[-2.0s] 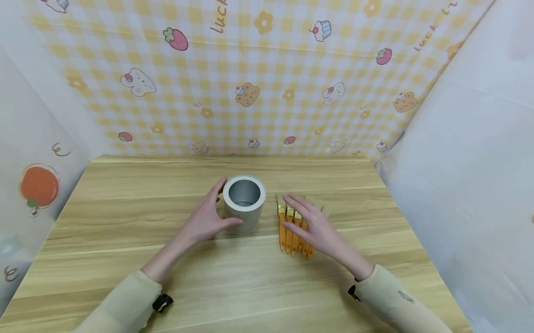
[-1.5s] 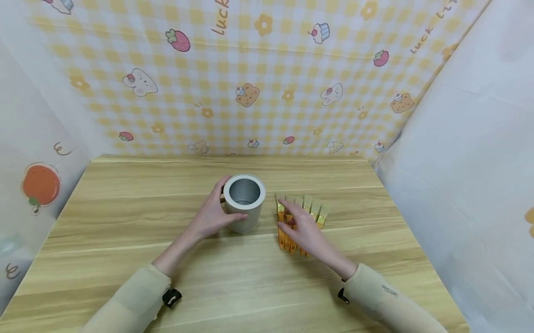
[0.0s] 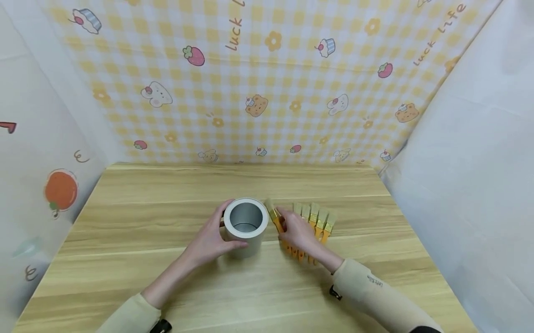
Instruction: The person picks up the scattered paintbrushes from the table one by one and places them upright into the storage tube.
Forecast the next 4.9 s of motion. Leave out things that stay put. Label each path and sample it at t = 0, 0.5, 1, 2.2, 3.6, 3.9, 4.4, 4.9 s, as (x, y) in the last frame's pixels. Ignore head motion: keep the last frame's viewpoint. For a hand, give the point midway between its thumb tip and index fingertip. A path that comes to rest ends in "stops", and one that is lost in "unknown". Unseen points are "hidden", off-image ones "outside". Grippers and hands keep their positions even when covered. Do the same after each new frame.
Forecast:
orange-handled paintbrush: (277, 223) (284, 205) (274, 182) (240, 228) stops
orange-handled paintbrush: (297, 228) (297, 228) (297, 228) (297, 228) (295, 227) (293, 228) (291, 225) (286, 219)
right hand: (276, 223) (281, 203) (271, 179) (244, 208) (290, 218) stops

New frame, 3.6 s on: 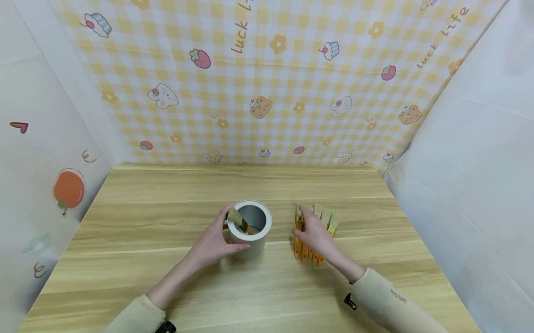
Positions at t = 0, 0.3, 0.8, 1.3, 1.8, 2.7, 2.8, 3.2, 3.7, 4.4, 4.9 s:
orange-handled paintbrush: (299, 228) (296, 228) (295, 225) (290, 219) (290, 184) (258, 199) (257, 203) (253, 209) (250, 221) stops
right hand: (293, 218) (290, 222) (292, 220) (291, 219) (287, 187) (254, 196) (252, 198) (249, 204) (255, 198) (294, 194) (307, 209)

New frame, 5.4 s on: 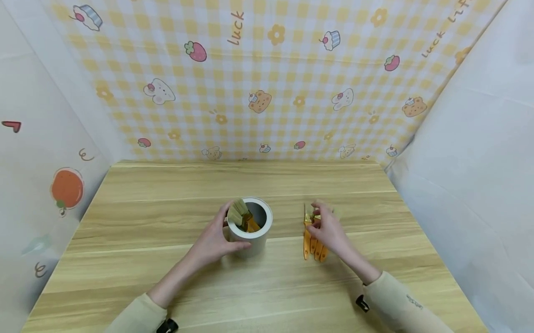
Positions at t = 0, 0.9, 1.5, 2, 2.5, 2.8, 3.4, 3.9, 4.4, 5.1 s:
orange-handled paintbrush: (307, 232) (303, 226) (301, 220) (295, 183) (275, 180) (263, 193) (257, 210) (250, 215) stops
right hand: (308, 217) (300, 218) (299, 211) (294, 181) (272, 174) (261, 185) (255, 201) (270, 193) (301, 196) (316, 216)

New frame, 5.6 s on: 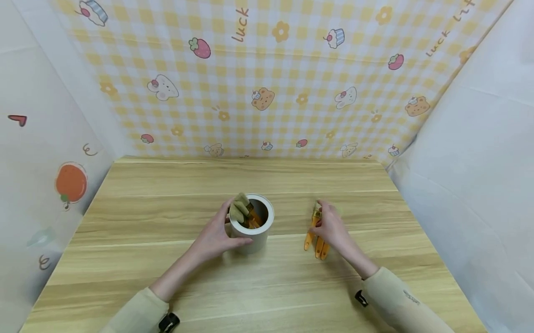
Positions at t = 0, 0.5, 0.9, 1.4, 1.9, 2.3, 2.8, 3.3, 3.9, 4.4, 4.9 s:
orange-handled paintbrush: (313, 227) (311, 225) (308, 223) (304, 202) (294, 178) (278, 178) (265, 194) (263, 211) (256, 216) stops
right hand: (313, 216) (308, 215) (307, 216) (302, 197) (292, 172) (276, 172) (264, 188) (263, 198) (278, 191) (303, 196) (325, 207)

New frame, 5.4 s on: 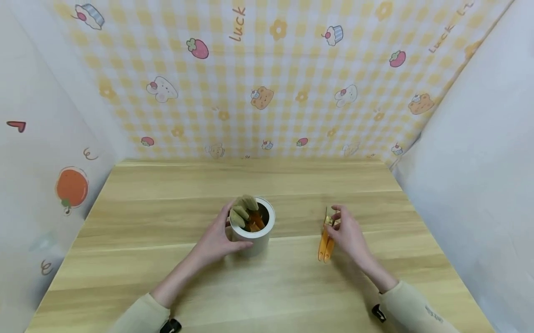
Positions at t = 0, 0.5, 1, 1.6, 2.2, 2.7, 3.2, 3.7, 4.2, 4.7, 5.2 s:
orange-handled paintbrush: (325, 233) (323, 233) (325, 234) (321, 228) (312, 194) (284, 183) (265, 203) (259, 214) stops
right hand: (328, 218) (323, 223) (322, 224) (321, 221) (310, 186) (282, 175) (264, 195) (263, 203) (289, 194) (321, 201) (335, 216)

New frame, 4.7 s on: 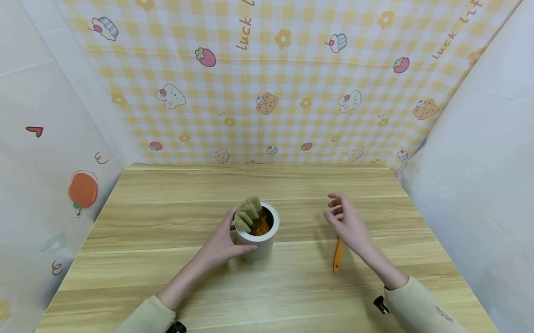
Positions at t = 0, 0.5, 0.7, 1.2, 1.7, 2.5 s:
orange-handled paintbrush: (340, 244) (340, 244) (340, 244) (338, 242) (339, 244) (327, 200)
right hand: (325, 205) (339, 220) (340, 226) (339, 232) (341, 233) (331, 192)

